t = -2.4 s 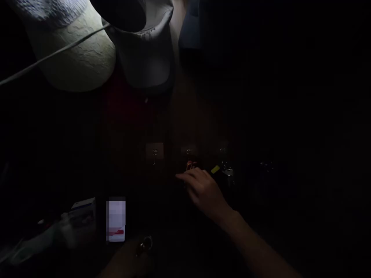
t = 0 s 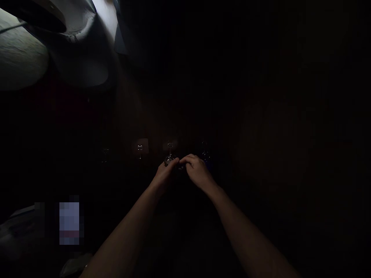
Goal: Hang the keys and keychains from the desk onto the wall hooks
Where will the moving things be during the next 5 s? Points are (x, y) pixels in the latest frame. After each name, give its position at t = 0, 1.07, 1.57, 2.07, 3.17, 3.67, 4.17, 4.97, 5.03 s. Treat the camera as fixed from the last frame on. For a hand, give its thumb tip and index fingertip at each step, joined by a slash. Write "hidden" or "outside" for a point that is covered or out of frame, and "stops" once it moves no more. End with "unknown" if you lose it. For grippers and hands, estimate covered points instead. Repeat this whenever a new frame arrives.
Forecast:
bunch of silver keys: (170, 161) (167, 160) (164, 158) hidden hidden hidden (124, 263) stops
key with blue fob: (206, 161) (206, 161) (206, 161) (206, 161) (208, 156) (202, 155) (169, 235) hidden hidden
left hand: (179, 158)/(178, 161) (175, 156)/(175, 159) (172, 159)/(172, 162) (157, 219)/(156, 207) (213, 158)/(212, 160) (205, 155)/(205, 157) (173, 242)/(174, 225) outside/(108, 246) outside/(105, 245)
right hand: (188, 164)/(176, 160) (184, 154)/(170, 148) (186, 155)/(171, 147) (212, 156)/(202, 144) (215, 156)/(205, 144) (215, 155)/(204, 145) (189, 196)/(177, 185) (160, 251)/(152, 233) (159, 251)/(152, 232)

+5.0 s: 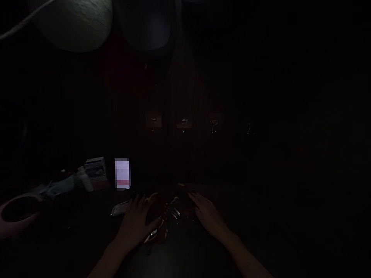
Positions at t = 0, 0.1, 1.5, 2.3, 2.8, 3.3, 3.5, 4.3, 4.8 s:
left hand: (157, 219)/(156, 197) (157, 220)/(154, 196) (124, 183)/(135, 209) (145, 187)/(150, 183) (161, 210)/(169, 203) (165, 216)/(172, 208) (165, 215)/(171, 208) (164, 212)/(170, 207) (169, 208)/(170, 206)
right hand: (197, 209)/(188, 195) (197, 209)/(189, 195) (198, 184)/(187, 208) (185, 200)/(176, 189) (206, 195)/(197, 187) (185, 204)/(180, 200) (185, 202)/(180, 199) (185, 190)/(187, 194) (171, 195)/(174, 199)

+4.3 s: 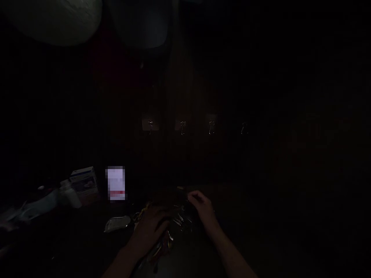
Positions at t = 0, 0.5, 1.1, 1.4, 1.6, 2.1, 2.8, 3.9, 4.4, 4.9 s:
small dark key on ring: hidden (175, 207) (169, 208) (169, 208) (171, 207) (190, 192) (215, 131) (213, 137) stops
left hand: (168, 222)/(174, 215) (173, 217)/(173, 214) (167, 206)/(170, 214) (164, 205)/(166, 216) (165, 206)/(164, 220) (163, 207)/(167, 211) (165, 219)/(166, 214) (165, 210)/(169, 213) (166, 210)/(169, 219) (166, 210)/(167, 222)
right hand: (188, 195)/(189, 198) (175, 202)/(178, 206) (169, 213)/(170, 202) (173, 209)/(170, 208) (174, 207)/(172, 210) (190, 187)/(189, 190) (217, 132)/(214, 134) (214, 141)/(212, 138) (211, 159)/(209, 153) (200, 185)/(195, 181)

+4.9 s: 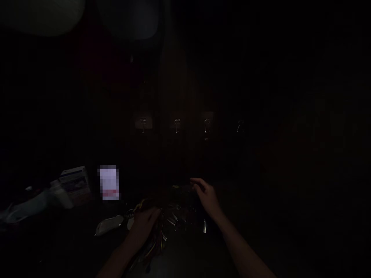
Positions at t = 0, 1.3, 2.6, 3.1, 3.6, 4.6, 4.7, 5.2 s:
small metal key on ring: hidden (180, 201) (171, 204) (175, 202) (174, 202) (212, 153) (214, 144) (210, 135)
left hand: (159, 209)/(160, 221) (175, 203)/(178, 199) (170, 201)/(169, 196) (174, 204)/(174, 202) (172, 205)/(173, 206) (163, 200)/(164, 197) stops
right hand: (194, 184)/(190, 179) (182, 193)/(183, 197) (174, 210)/(170, 204) (178, 203)/(174, 194) (178, 203)/(172, 200) (211, 151)/(213, 150) (213, 144)/(215, 143) (209, 136)/(211, 135)

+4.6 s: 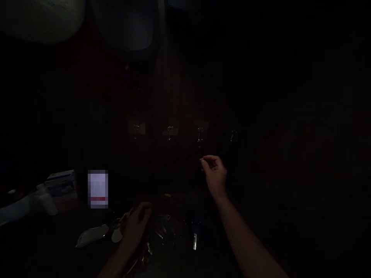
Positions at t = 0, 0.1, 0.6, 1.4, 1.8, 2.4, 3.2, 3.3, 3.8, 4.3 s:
small metal key on ring: (201, 163) (203, 154) (200, 144) (197, 150) stops
left hand: (151, 209)/(153, 206) (152, 209)/(153, 206) (152, 209)/(154, 207) (153, 210)/(156, 210) (152, 213)/(156, 211) (152, 217)/(158, 212) (160, 220)/(163, 212) (161, 220)/(164, 212) (163, 218)/(165, 213) (159, 213)/(162, 209)
right hand: (202, 160)/(204, 159) (205, 152)/(207, 151) (202, 144)/(204, 144) (201, 165)/(199, 161) (185, 193)/(181, 189) (179, 213)/(171, 207) (169, 209)/(166, 209) (169, 208)/(166, 208) (167, 206)/(166, 207) (162, 217)/(163, 211)

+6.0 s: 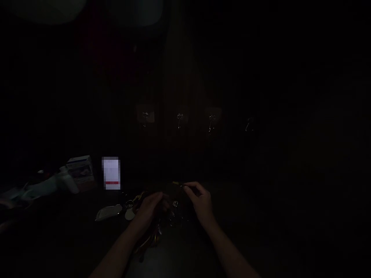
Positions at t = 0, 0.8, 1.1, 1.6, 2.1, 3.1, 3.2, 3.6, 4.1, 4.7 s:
small key on thin ring: (181, 189) (213, 147) (214, 130) (211, 133) stops
left hand: (163, 192)/(169, 198) (162, 197)/(163, 198) (162, 196)/(163, 197) (162, 195)/(164, 198) (162, 197)/(163, 200) (169, 210)/(174, 202) (169, 210)/(174, 202) (169, 212)/(171, 211) (169, 211)/(170, 215) (167, 206)/(171, 202)
right hand: (185, 186)/(184, 187) (218, 144)/(217, 146) (221, 128)/(220, 129) (216, 129)/(217, 130) (217, 144)/(213, 142) (193, 199)/(188, 198) (192, 202)/(189, 202) (198, 204)/(194, 205) (187, 196)/(183, 186) (185, 197)/(180, 191)

